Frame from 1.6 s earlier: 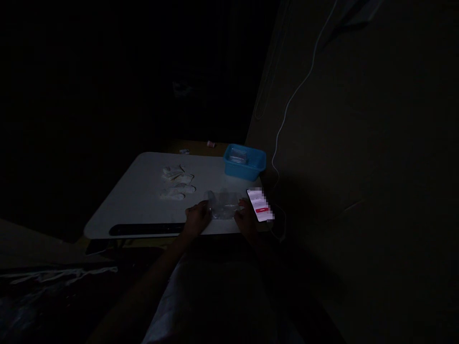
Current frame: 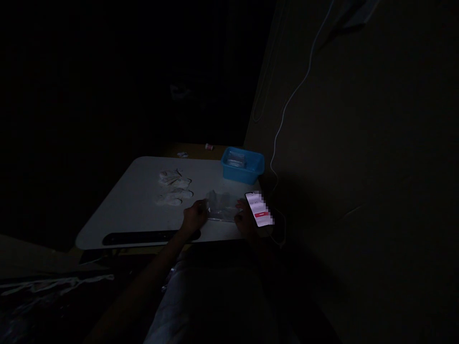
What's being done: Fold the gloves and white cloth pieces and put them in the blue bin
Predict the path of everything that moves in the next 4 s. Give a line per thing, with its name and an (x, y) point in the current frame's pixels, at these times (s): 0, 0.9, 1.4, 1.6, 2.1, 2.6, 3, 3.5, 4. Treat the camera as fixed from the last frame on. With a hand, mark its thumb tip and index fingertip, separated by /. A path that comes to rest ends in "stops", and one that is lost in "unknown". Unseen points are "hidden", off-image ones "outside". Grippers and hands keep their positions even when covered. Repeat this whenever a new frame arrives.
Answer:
left hand: (206, 208)/(205, 200) (207, 215)/(206, 203) (207, 214)/(200, 198) (207, 215)/(202, 199) (206, 215)/(204, 201) (207, 216)/(205, 202) (207, 216)/(207, 204) (204, 218)/(207, 213) (204, 216)/(205, 209)
right hand: (238, 216)/(237, 201) (234, 206)/(225, 200) (209, 213)/(205, 211) (210, 208)/(207, 206) (213, 192)/(211, 192) (212, 195)/(207, 193) (215, 189)/(210, 188) (239, 219)/(236, 211) (239, 221)/(237, 210)

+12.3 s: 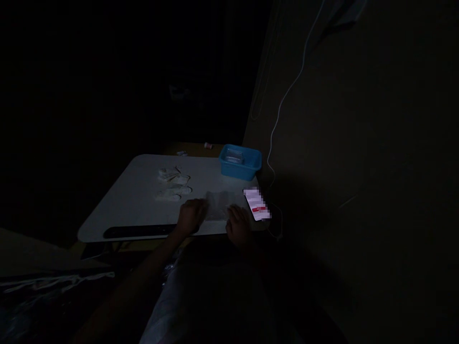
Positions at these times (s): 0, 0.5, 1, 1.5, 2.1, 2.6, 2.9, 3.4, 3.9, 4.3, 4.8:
left hand: (205, 206)/(208, 204) (215, 210)/(219, 198) (220, 213)/(216, 199) (219, 214)/(216, 199) (220, 213)/(215, 199) (219, 212)/(214, 199) (207, 205)/(204, 194) (218, 212)/(211, 196) stops
right hand: (228, 222)/(225, 209) (221, 214)/(220, 203) (225, 212)/(230, 199) (214, 209)/(215, 199) (219, 208)/(220, 196) unknown

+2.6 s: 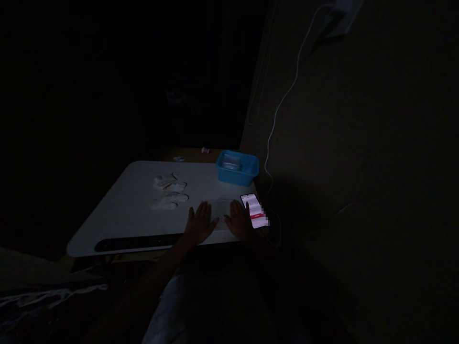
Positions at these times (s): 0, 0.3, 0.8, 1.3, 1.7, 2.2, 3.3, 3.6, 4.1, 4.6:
clear plastic glove: (220, 213) (217, 214) (218, 213) (212, 213) (215, 212) (213, 213) (217, 217) (213, 220) (223, 218) (214, 213)
left hand: (216, 220)/(211, 206) (204, 213)/(201, 202) (216, 220)/(209, 203) (213, 220)/(209, 204) (216, 221)/(209, 203) (215, 220)/(209, 203) (214, 226)/(219, 212) (216, 245)/(223, 228) (212, 213)/(215, 212) (204, 205)/(203, 209)

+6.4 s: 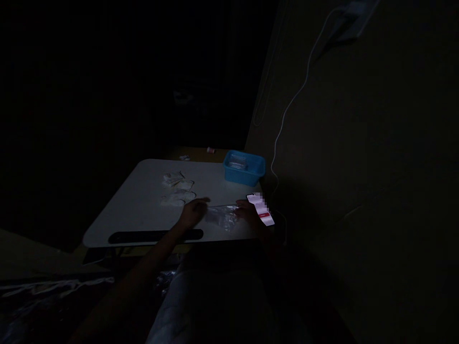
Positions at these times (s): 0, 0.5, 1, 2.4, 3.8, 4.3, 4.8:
left hand: (205, 205)/(209, 206) (214, 218)/(216, 206) (212, 221)/(214, 207) (212, 221)/(214, 207) stops
right hand: (235, 211)/(236, 203) (236, 208)/(233, 197) (213, 221)/(214, 208) unknown

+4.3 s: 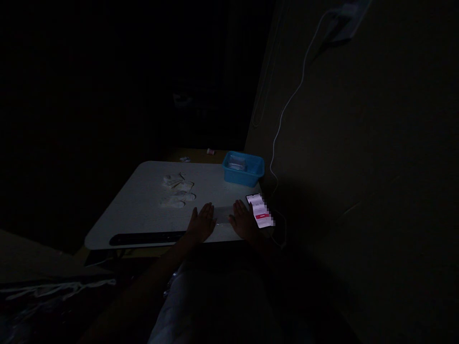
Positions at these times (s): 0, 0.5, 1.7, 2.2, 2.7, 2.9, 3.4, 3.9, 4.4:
right hand: (229, 216)/(232, 204) (231, 213)/(235, 202) (235, 211)/(233, 205) (222, 203)/(223, 197) (227, 211)/(229, 210) (229, 208)/(229, 207) (228, 214)/(226, 213) (215, 219)/(214, 207) (212, 220)/(214, 208)

